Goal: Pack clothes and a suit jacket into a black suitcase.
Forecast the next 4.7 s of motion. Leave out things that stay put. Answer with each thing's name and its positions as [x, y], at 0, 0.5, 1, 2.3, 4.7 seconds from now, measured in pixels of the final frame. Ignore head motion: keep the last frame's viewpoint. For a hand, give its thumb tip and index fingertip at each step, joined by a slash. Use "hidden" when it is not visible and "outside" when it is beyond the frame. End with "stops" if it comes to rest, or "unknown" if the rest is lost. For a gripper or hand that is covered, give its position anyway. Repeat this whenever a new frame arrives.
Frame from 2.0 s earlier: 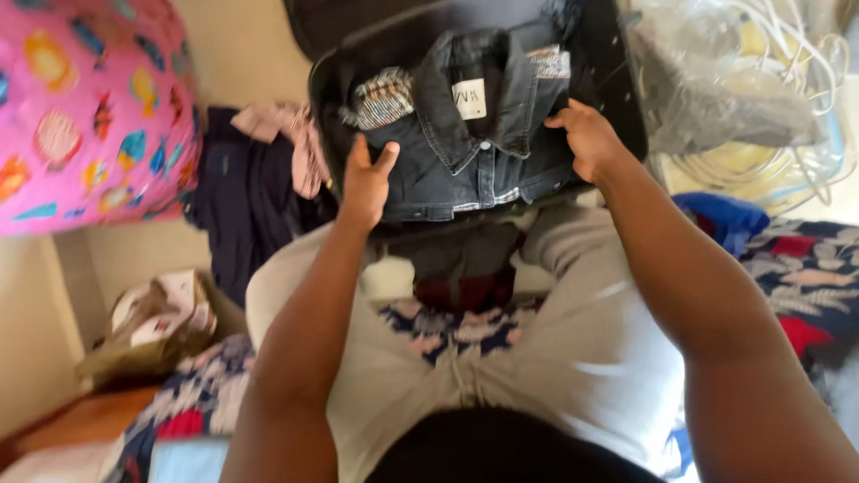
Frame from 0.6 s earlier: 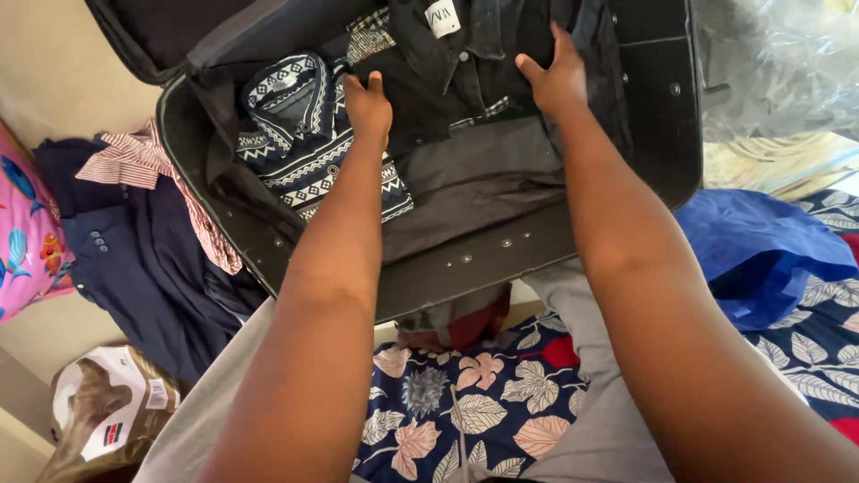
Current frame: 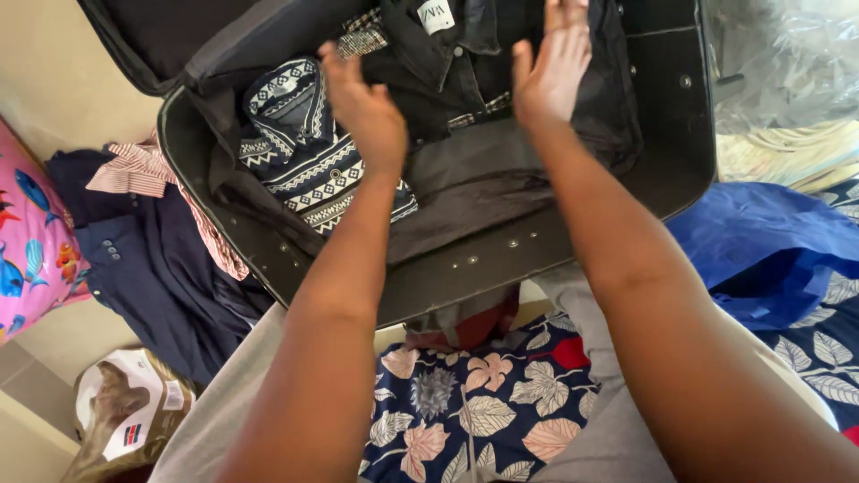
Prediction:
left hand: [376, 85]/[342, 50] [453, 122]/[405, 79] [382, 252]/[358, 217] outside unknown
right hand: [518, 41]/outside [449, 104]/[468, 41] [475, 152]/[516, 96] [438, 355]/[424, 337] outside/[345, 471]

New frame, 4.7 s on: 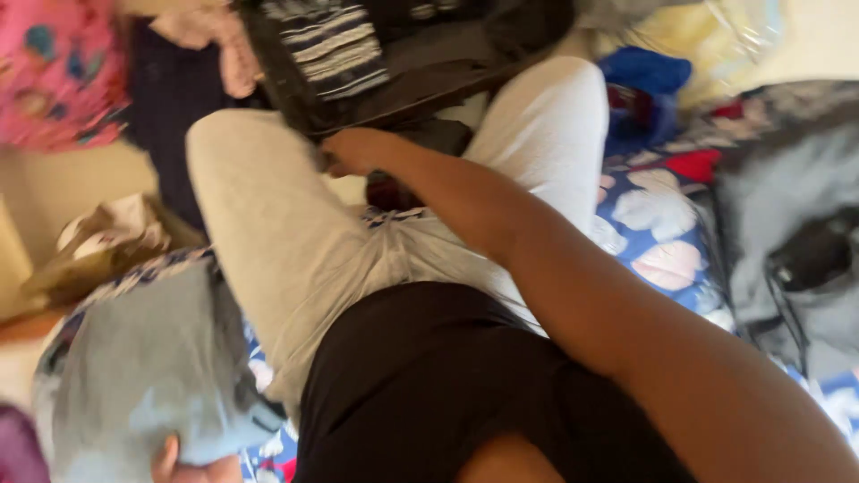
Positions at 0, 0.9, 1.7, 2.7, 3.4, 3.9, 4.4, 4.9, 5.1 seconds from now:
folded light blue jeans: hidden [348, 164] outside [465, 76] [458, 72] [462, 69] [454, 53] stops
right hand: [333, 178]/[327, 159] [417, 20]/[364, 33] outside [508, 89]/[513, 74] [505, 97]/[526, 59] [487, 119]/[494, 102] [436, 152]/[440, 151] [392, 131]/[389, 119] [395, 137]/[388, 117]

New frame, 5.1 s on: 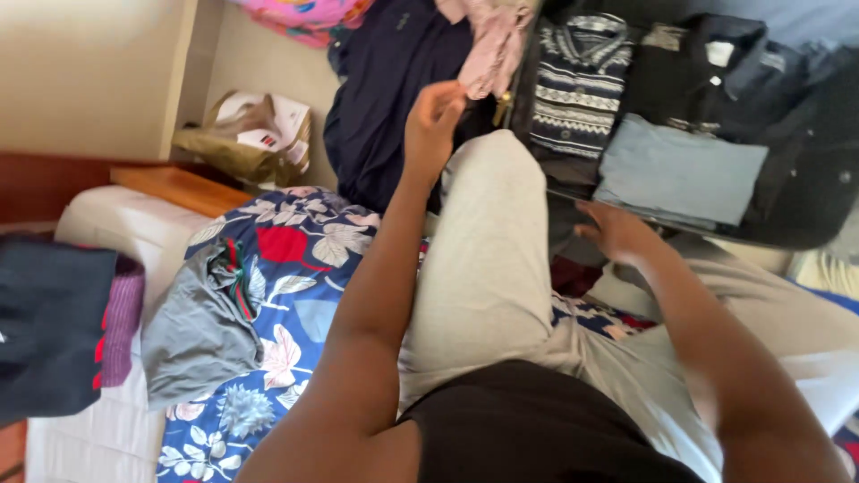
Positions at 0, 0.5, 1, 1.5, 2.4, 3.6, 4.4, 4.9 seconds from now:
navy pinstriped suit jacket: [383, 101] [383, 101] [405, 74] [432, 32] [696, 392] [690, 322] outside outside
left hand: [459, 109]/[459, 98] [383, 159]/[344, 165] [393, 141]/[388, 138] [347, 38]/[367, 1] outside [646, 315]/[654, 294] [780, 354]/[697, 307] [840, 394]/[776, 347]
right hand: [575, 232]/[576, 204] [567, 249]/[562, 239] [558, 250]/[553, 234] [587, 224]/[595, 197] [852, 467]/[815, 390] [847, 464]/[801, 385] outside unknown

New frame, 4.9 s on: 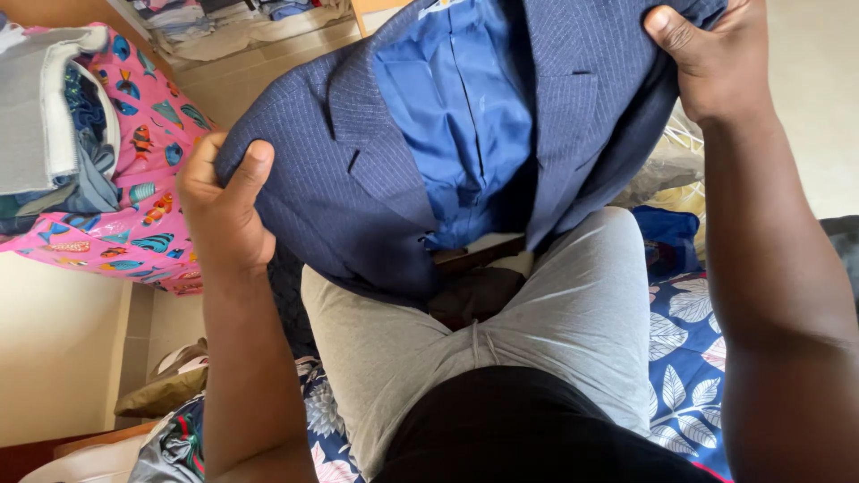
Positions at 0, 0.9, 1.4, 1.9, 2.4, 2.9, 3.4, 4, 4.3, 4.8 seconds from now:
navy pinstriped suit jacket: [456, 148] [474, 154] [501, 90] [330, 271] [368, 330] [348, 311] [360, 300] [357, 300] [353, 307] [351, 311]
left hand: [264, 148]/[253, 151] [281, 133]/[294, 121] [329, 87]/[331, 59] [192, 427]/[211, 370] [273, 458]/[258, 471] [389, 280]/[381, 269] [421, 280]/[409, 272] [392, 273]/[379, 271] [348, 285]/[340, 280] [370, 288]/[354, 282]
right hand: [650, 23]/outside [674, 27]/[651, 16] outside [245, 139]/[223, 117] [354, 274]/[334, 248] [404, 253]/[407, 251] [405, 239]/[411, 234] [406, 225]/[407, 225] [386, 268]/[376, 253] [368, 271]/[365, 263]

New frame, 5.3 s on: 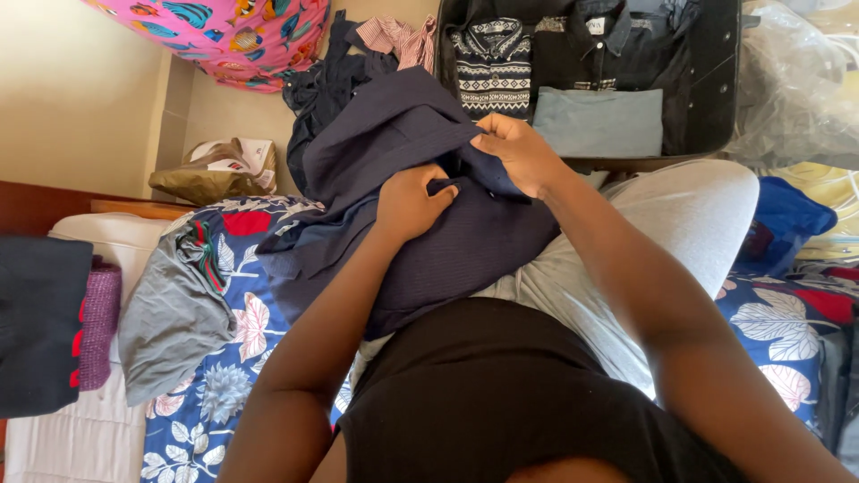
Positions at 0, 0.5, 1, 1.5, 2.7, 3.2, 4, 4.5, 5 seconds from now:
left hand: [455, 189]/[445, 184] [412, 144]/[422, 152] [371, 154]/[385, 126] [347, 151]/[367, 123] [452, 178]/[443, 179] [448, 169]/[444, 180] [446, 178]/[452, 167] [451, 185]/[452, 181] [449, 180]/[439, 185]
right hand: [475, 140]/[468, 136] [467, 159]/[463, 156] [471, 195]/[463, 186] [468, 189]/[470, 174] [465, 184]/[468, 182] [463, 176]/[465, 178] [461, 178]/[462, 177] [466, 174]/[466, 172] [468, 173]/[463, 174]

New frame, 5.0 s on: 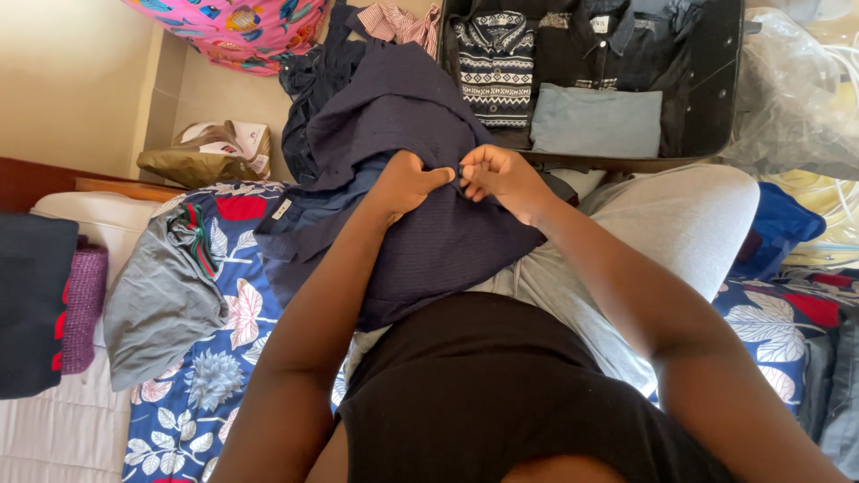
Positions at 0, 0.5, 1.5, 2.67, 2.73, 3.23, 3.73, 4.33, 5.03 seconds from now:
navy pinstriped suit jacket: [409, 195] [406, 199] [380, 206] [502, 151] [516, 141] [692, 105] [730, 82] [637, 112] [667, 119]
left hand: [450, 175]/[439, 180] [378, 176]/[365, 178] [250, 240]/[244, 218] [373, 159]/[338, 147] [374, 127]/[339, 123] outside outside outside [627, 8]/outside
right hand: [468, 168]/[463, 169] [466, 193]/[468, 183] [478, 154]/[472, 144] outside outside unknown

